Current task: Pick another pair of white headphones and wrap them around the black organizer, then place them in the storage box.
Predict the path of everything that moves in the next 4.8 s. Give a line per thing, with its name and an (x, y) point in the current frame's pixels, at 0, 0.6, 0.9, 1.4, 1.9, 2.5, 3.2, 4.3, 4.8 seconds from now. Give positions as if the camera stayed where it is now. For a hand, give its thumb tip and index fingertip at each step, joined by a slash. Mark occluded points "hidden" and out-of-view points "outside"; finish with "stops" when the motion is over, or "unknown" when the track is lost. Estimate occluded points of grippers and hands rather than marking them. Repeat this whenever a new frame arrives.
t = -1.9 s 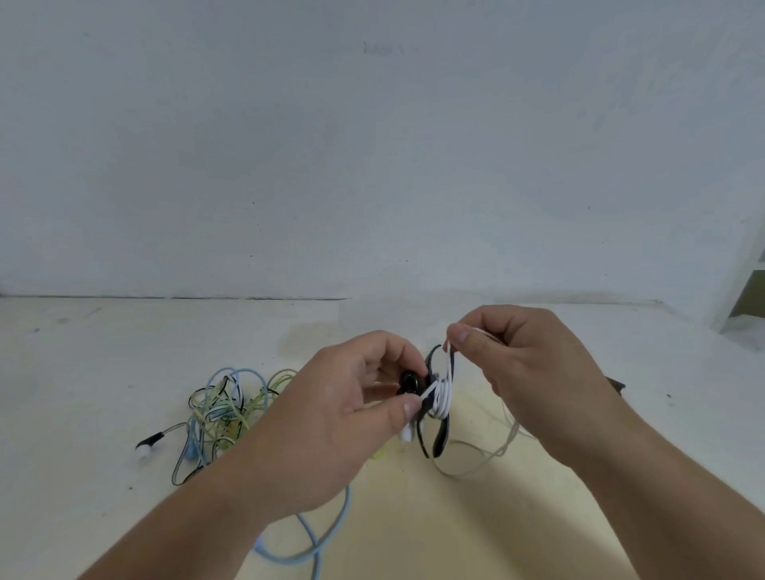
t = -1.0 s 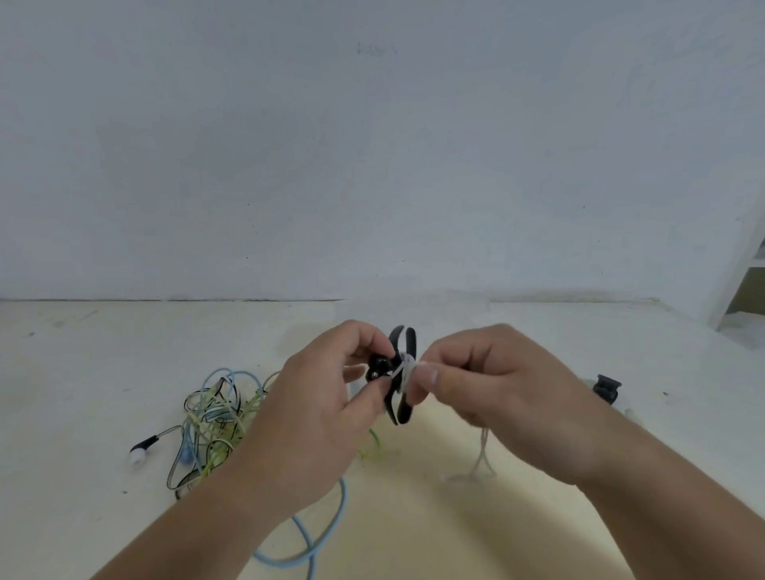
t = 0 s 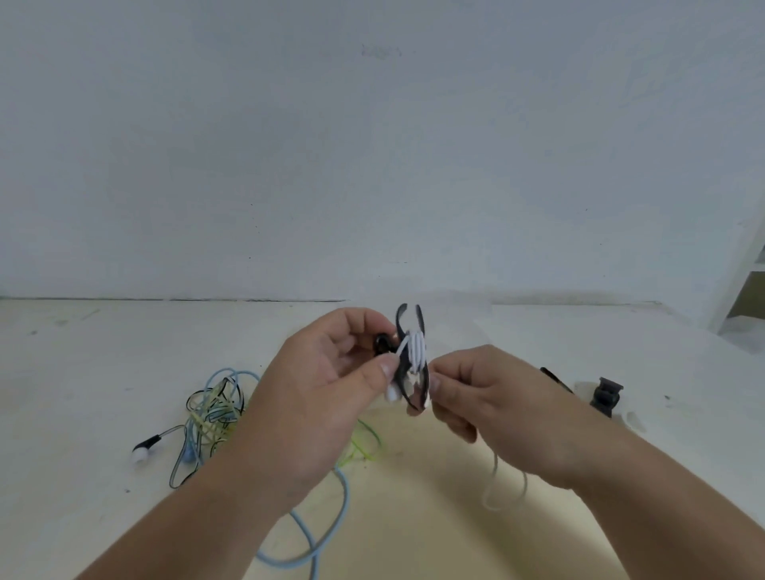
black cable organizer: (406, 354) (374, 336) (383, 340) (381, 348) (391, 371) (419, 402) (391, 343) (373, 322) (297, 311)
white earphones: (414, 353) (384, 335) (391, 338) (390, 350) (398, 370) (428, 402) (399, 343) (380, 324) (301, 311)
left hand: (392, 365)/(402, 339) (369, 344)/(371, 324) (376, 347)/(374, 328) (372, 354)/(382, 338) (378, 372)/(389, 356) (406, 398)/(426, 383) (399, 363)/(386, 330) (368, 332)/(364, 312) (292, 316)/(292, 304)
right hand: (417, 375)/(417, 422) (404, 402)/(402, 445) (396, 417)/(397, 465) (443, 355)/(447, 392) (444, 366)/(451, 394) (447, 336)/(457, 360) (415, 385)/(417, 403) (396, 416)/(373, 391) (474, 321)/(472, 369)

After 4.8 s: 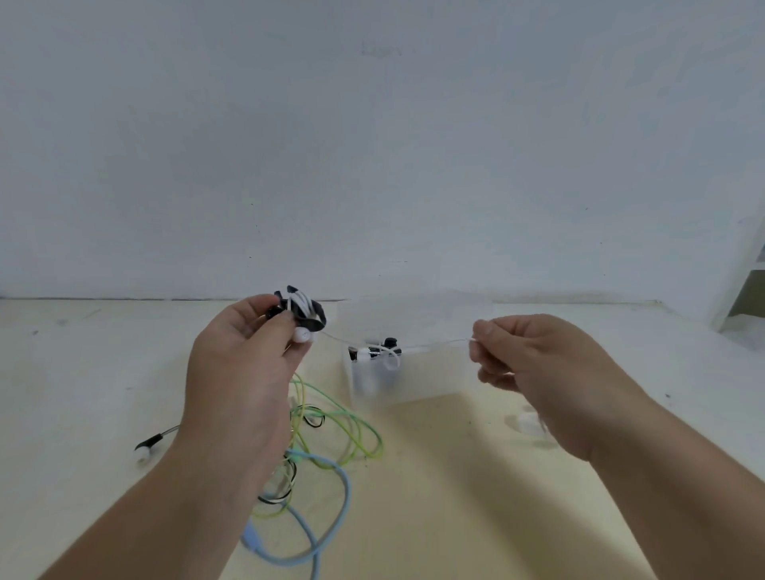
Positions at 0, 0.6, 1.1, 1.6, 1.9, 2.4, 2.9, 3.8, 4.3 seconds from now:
black cable organizer: (298, 310) (376, 328) (383, 340) (386, 341) (396, 355) (410, 391) (427, 382) (384, 348) (389, 349)
white earphones: (301, 310) (382, 326) (391, 338) (395, 340) (405, 356) (418, 389) (436, 380) (392, 347) (400, 346)
left hand: (293, 315)/(292, 304) (370, 336)/(373, 320) (372, 344)/(377, 324) (383, 346)/(387, 322) (390, 364)/(401, 345) (398, 391)/(420, 376) (413, 388)/(430, 369) (374, 351)/(380, 331) (385, 352)/(382, 335)
right hand: (474, 320)/(472, 367) (414, 361)/(388, 380) (396, 393)/(383, 430) (400, 407)/(399, 452) (417, 392)/(415, 428) (443, 355)/(448, 391) (442, 341)/(447, 384) (400, 400)/(386, 445) (398, 407)/(389, 463)

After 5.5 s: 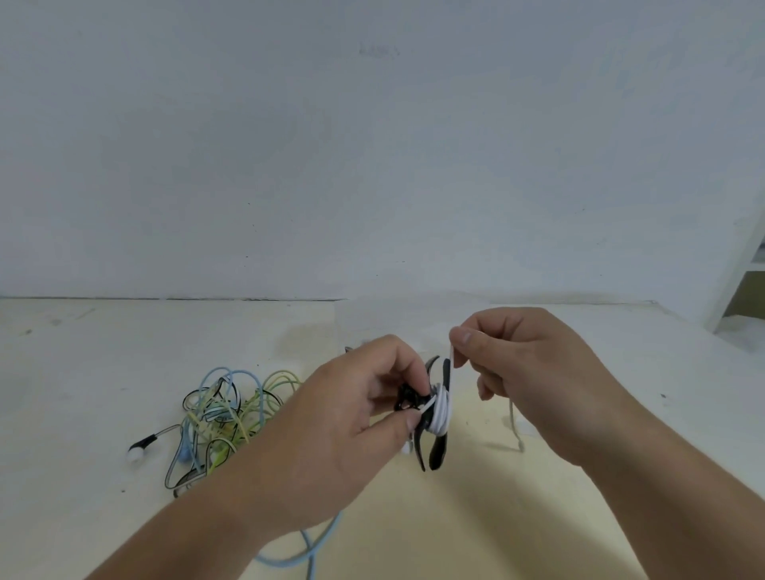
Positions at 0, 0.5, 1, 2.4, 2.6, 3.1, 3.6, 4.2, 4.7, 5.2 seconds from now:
black cable organizer: (430, 410) (436, 416) (389, 352) (433, 404) (428, 412) (426, 414) (425, 379) (398, 359) (405, 381) (403, 390)
white earphones: (439, 409) (447, 415) (397, 350) (443, 406) (438, 413) (432, 397) (421, 381) (417, 362) (427, 386) (420, 387)
left hand: (411, 415)/(430, 401) (420, 419)/(438, 406) (380, 356)/(384, 340) (421, 409)/(431, 391) (420, 418)/(429, 403) (386, 403)/(409, 418) (404, 362)/(395, 350) (418, 390)/(416, 356) (419, 402)/(425, 364) (408, 402)/(418, 363)
right hand: (451, 331)/(455, 368) (444, 343)/(450, 381) (404, 393)/(406, 439) (448, 332)/(454, 374) (427, 350)/(433, 388) (426, 356)/(419, 385) (428, 342)/(422, 354) (431, 335)/(428, 354) (429, 334)/(439, 375) (442, 327)/(463, 377)

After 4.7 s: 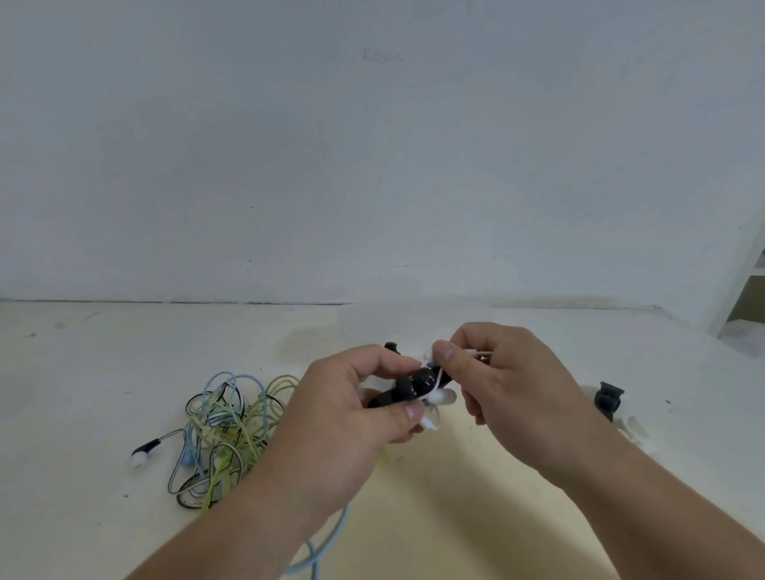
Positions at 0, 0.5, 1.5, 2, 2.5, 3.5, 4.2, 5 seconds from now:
black cable organizer: (409, 386) (407, 395) (423, 410) (429, 422) (402, 419) (386, 369) (386, 399) (441, 359)
white earphones: (432, 391) (424, 393) (439, 418) (446, 433) (400, 406) (405, 354) (399, 373) (435, 350)
left hand: (423, 408)/(429, 370) (412, 407)/(423, 369) (433, 427)/(451, 389) (407, 426)/(463, 415) (429, 416)/(427, 367) (391, 354)/(395, 359) (378, 393)/(368, 374) (363, 389)/(378, 329)
right hand: (433, 339)/(443, 381) (446, 333)/(468, 382) (449, 342)/(483, 393) (440, 354)/(466, 405) (403, 375)/(414, 410) (401, 377)/(422, 366) (396, 387)/(383, 329) (440, 367)/(432, 371)

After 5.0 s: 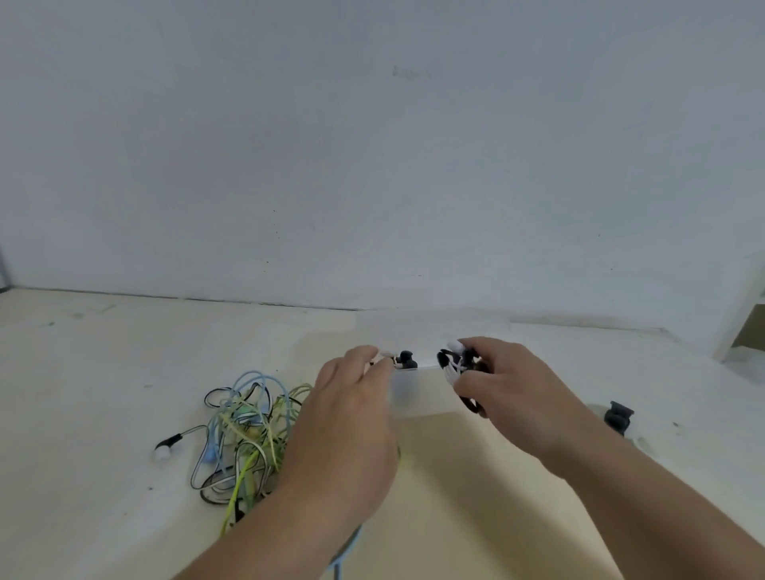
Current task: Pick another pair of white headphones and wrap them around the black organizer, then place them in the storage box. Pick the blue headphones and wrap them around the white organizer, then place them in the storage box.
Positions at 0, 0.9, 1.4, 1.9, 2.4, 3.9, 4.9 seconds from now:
black cable organizer: (461, 371) hidden hidden (429, 369) stops
white earphones: (454, 361) hidden hidden (423, 367) stops
blue earphones: (245, 426) (245, 426) (245, 426) (321, 528) (315, 518) (443, 366) (401, 376)
tangle of green, yellow and black earphones: (252, 440) (252, 440) (252, 440) (238, 423) (237, 426) (289, 460) (314, 457)
left hand: (385, 396)/(401, 338) (368, 404)/(388, 340) (326, 369)/(371, 357) (350, 362)/(383, 370) (353, 377)/(376, 380) (363, 398)/(364, 386) (396, 399)/(375, 387)
right hand: (460, 379)/(452, 382) (400, 357)/(432, 357) (397, 361)/(398, 369) (423, 412)/(411, 395) (350, 520)/(400, 516) (537, 336)/(520, 332) (427, 372)/(425, 408)

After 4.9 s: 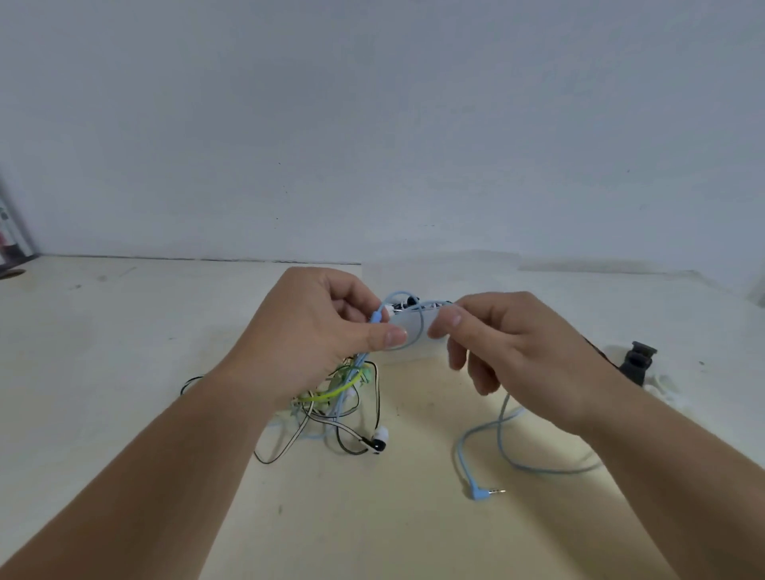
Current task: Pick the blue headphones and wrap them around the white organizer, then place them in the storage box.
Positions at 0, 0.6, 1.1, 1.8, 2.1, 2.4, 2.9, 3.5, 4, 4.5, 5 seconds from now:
blue earphones: (412, 317) (438, 332) (432, 376) (443, 293) (459, 283) (460, 338) (446, 364) (481, 351) (477, 245) (483, 309) (448, 375)
tangle of green, yellow and black earphones: (329, 395) (325, 353) (343, 374) (383, 384) (370, 375) (363, 365) (377, 377) (388, 368) (342, 352) (365, 423) (369, 387)
left hand: (407, 338)/(386, 327) (253, 264)/(279, 265) (272, 286)/(244, 274) (395, 376)/(390, 349) (366, 368)/(343, 350) (377, 339)/(330, 324) (399, 357)/(379, 347) (435, 340)/(375, 338) (275, 306)/(254, 312) (442, 364)/(435, 348) (407, 348)/(383, 341)
right hand: (438, 308)/(437, 346) (567, 229)/(590, 274) (460, 390)/(488, 395) (530, 232)/(523, 261) (616, 196)/(623, 222) (511, 276)/(547, 295) (426, 382)/(424, 366) (449, 315)/(441, 345) (598, 220)/(614, 239) (579, 213)/(590, 238) (442, 389)/(453, 384)

